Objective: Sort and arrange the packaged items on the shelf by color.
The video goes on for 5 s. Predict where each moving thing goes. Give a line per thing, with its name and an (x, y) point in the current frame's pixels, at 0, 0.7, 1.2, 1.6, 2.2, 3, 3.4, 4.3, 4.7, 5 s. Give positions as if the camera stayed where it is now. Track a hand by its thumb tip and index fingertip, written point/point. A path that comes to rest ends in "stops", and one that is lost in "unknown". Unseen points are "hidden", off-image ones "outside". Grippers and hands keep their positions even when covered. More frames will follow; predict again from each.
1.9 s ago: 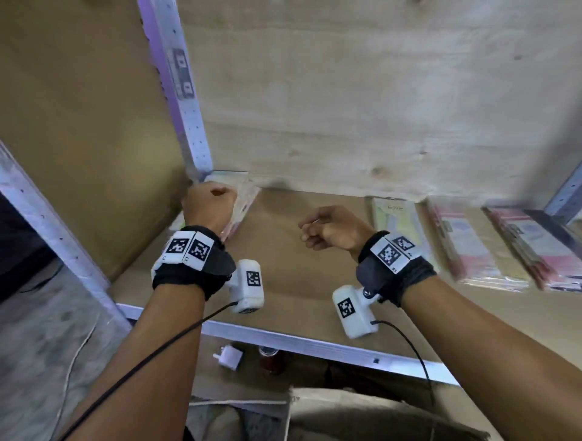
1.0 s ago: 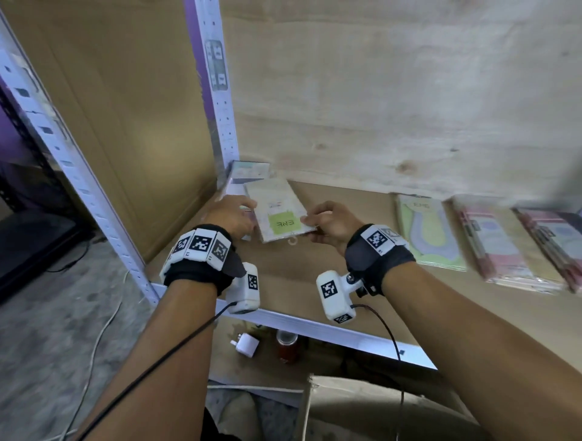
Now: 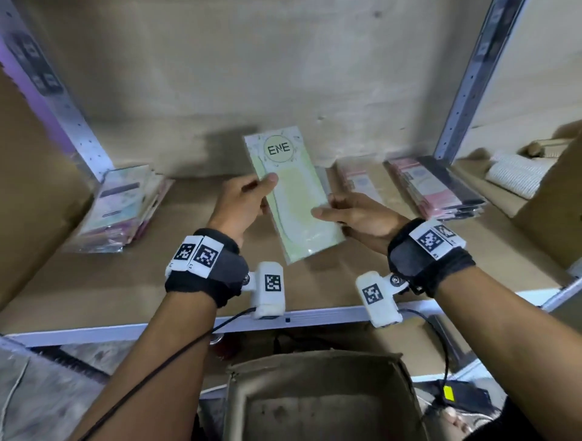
green packet with white liner socks: (294, 194) (314, 228) (310, 221) (316, 204) (311, 187) (311, 197) (313, 192) stops
light blue fishnet stocking packet: (118, 200) (118, 200) (118, 200) (118, 200) (118, 200) (118, 200) (118, 200) (118, 200) (128, 203) (161, 203)
left hand: (277, 177)/(280, 183) (267, 174)/(274, 189) (261, 176)/(271, 187) (305, 228)/(305, 223) (295, 203)/(290, 197) (300, 214)/(292, 208) (293, 204)/(281, 200) (85, 223)/(88, 227) (90, 234)/(98, 229) (121, 239)/(140, 214)
right hand: (314, 214)/(309, 215) (342, 231)/(333, 225) (339, 227)/(330, 226) (332, 217)/(328, 216) (332, 204)/(343, 192) (336, 215)/(339, 210) (331, 207)/(333, 199) (149, 207)/(143, 203) (147, 217)/(146, 212) (185, 209)/(179, 195)

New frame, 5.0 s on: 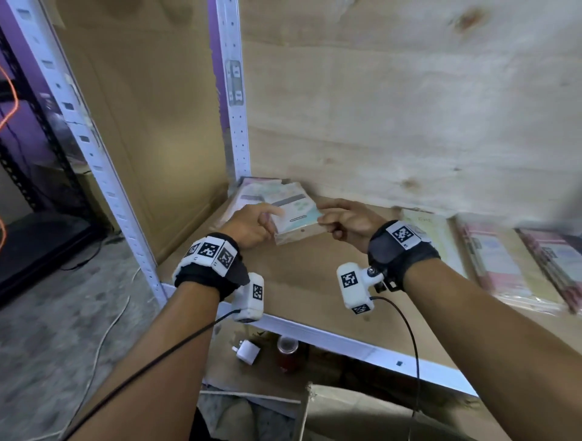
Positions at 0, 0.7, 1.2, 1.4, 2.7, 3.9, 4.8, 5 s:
light blue fishnet stocking packet: (293, 211) (402, 226) (432, 266) (429, 276) (425, 253) (461, 243) (395, 227) (377, 231)
left hand: (262, 234)/(281, 217) (409, 182)/(403, 179) (397, 193)/(387, 203) (390, 191)/(388, 208) (404, 221)/(403, 240) (443, 253)/(434, 244) (373, 240)/(369, 232) (354, 241)/(353, 233)
right hand: (322, 224)/(318, 210) (454, 234)/(441, 219) (465, 283)/(450, 272) (470, 291)/(454, 281) (446, 266)/(453, 262) (472, 271)/(468, 262) (406, 249)/(419, 232) (389, 247)/(402, 231)

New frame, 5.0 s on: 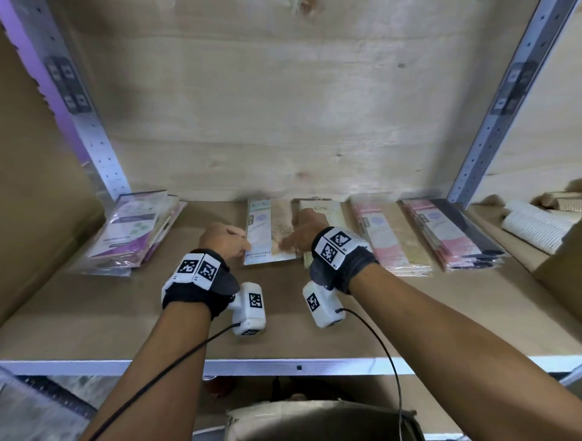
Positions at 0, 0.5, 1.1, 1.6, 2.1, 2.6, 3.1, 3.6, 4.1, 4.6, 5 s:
light blue fishnet stocking packet: (269, 231) (260, 237) stops
purple stocking packet: (130, 225) (130, 225) (130, 225) (130, 225) (130, 225) (142, 230) (199, 226) (297, 261) (355, 214) (326, 223) (314, 246)
left hand: (249, 247)/(248, 237) (246, 247)/(241, 246) (244, 243)/(239, 246) (176, 214)/(182, 220) (117, 244)/(108, 250) (116, 249)/(109, 253) (161, 233)/(151, 217) (239, 228)/(246, 209) (315, 229)/(309, 235) (294, 234)/(298, 237) (294, 271)/(297, 264)
right hand: (281, 246)/(294, 226) (263, 263)/(279, 246) (266, 260)/(279, 247) (240, 229)/(246, 219) (148, 241)/(150, 232) (156, 250)/(161, 247) (239, 244)/(232, 237) (350, 253)/(339, 244) (412, 199)/(394, 206) (340, 226)/(339, 224) (326, 253)/(328, 243)

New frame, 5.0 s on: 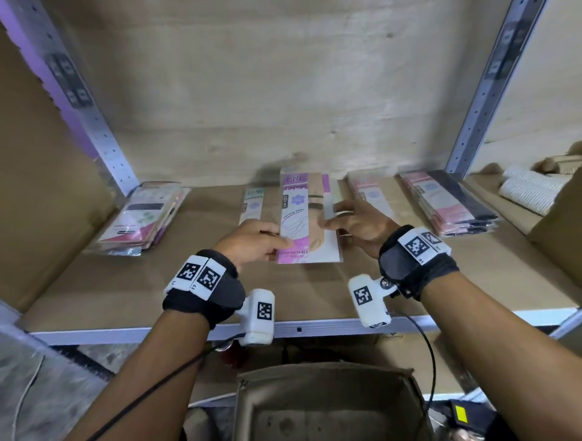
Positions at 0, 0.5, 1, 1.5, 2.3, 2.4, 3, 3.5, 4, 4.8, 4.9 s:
purple stocking packet: (307, 217) (264, 206) (247, 215) (245, 214) (211, 216) stops
pink beige-stocking packet: (142, 214) (142, 214) (142, 214) (142, 214) (142, 214) (142, 214) (136, 214) (163, 215) (190, 194) (319, 240) (321, 236)
left hand: (292, 243)/(294, 237) (256, 234)/(253, 225) (247, 237)/(238, 233) (248, 236)/(240, 230) (183, 203)/(185, 208) (154, 205)/(158, 207) (128, 228)/(132, 241) (143, 247)/(148, 220) (177, 167)/(180, 175) (271, 178)/(272, 185) (266, 184)/(271, 195)
right hand: (321, 225)/(324, 216) (286, 219)/(295, 204) (268, 234)/(280, 213) (268, 230)/(280, 209) (254, 202)/(264, 191) (235, 200)/(241, 199) (153, 233)/(152, 233) (189, 216)/(187, 209) (252, 151)/(236, 180) (349, 245)/(346, 244) (357, 239)/(360, 238)

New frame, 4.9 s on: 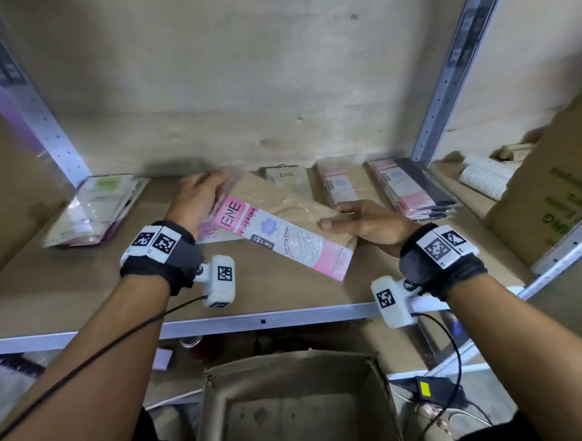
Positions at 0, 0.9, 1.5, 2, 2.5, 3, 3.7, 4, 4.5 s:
pink beige-stocking packet: (286, 225) (276, 193) (247, 183) (212, 194) (217, 190) (314, 170) (355, 190) stops
left hand: (227, 172)/(232, 184) (179, 172)/(211, 188) (234, 212)/(236, 201) (205, 219)/(204, 213) (207, 210)/(203, 202) (294, 197)/(290, 185) (347, 216)/(337, 206) (348, 216)/(336, 205) (350, 212)/(336, 202)
right hand: (321, 227)/(324, 227) (325, 193)/(314, 195) (274, 213)/(278, 200) (235, 222)/(244, 215) (241, 218)/(248, 210) (336, 197)/(343, 187) (382, 208)/(386, 198) (382, 208)/(385, 200) (390, 197)/(391, 188)

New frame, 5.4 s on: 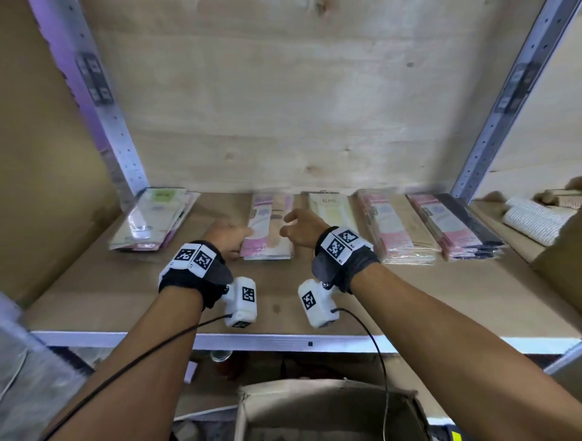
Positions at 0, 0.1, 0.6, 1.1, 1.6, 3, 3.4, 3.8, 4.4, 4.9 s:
green packet with gray liner socks: (152, 216) (152, 216) (152, 216) (157, 217) (173, 222) (316, 236) (317, 250) (329, 227) (330, 207) (329, 221)
left hand: (252, 231)/(249, 236) (255, 232)/(252, 238) (187, 216)/(189, 215) (138, 247)/(132, 239) (144, 249)/(148, 249) (284, 201)/(286, 204) (283, 203)/(286, 210) (291, 195)/(299, 209) (326, 229)/(314, 220) (319, 242)/(310, 232)
right hand: (280, 229)/(285, 220) (279, 231)/(287, 220) (254, 213)/(252, 216) (170, 236)/(173, 237) (180, 237)/(187, 236) (358, 241)/(353, 232) (365, 258)/(360, 253) (372, 246)/(369, 241) (355, 235)/(360, 230) (355, 240)/(365, 225)

